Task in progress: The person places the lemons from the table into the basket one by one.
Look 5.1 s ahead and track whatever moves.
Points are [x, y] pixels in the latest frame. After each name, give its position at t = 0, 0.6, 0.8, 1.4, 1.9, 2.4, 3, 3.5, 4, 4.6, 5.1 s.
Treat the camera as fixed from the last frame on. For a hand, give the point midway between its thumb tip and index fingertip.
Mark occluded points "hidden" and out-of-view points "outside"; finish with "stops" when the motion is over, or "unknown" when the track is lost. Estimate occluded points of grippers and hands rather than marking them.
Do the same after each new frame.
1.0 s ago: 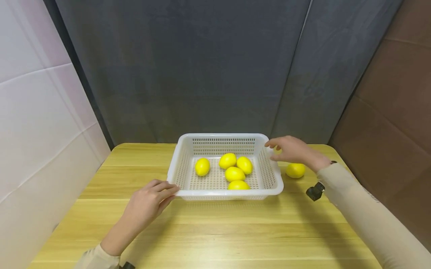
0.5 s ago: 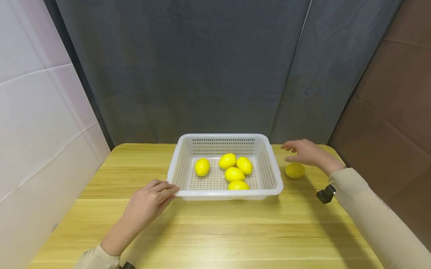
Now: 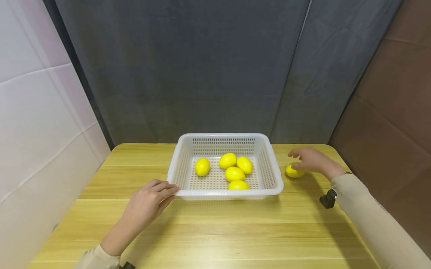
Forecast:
yellow lemon: [294, 170] [293, 169] [292, 170] [291, 171] [292, 172] [297, 167] [300, 158] [298, 153] [291, 149] [285, 148] [281, 146]
right hand: [279, 161] [280, 168] [279, 169] [279, 171] [279, 171] [283, 166] [285, 157] [283, 154] [276, 150] [271, 149] [267, 148]

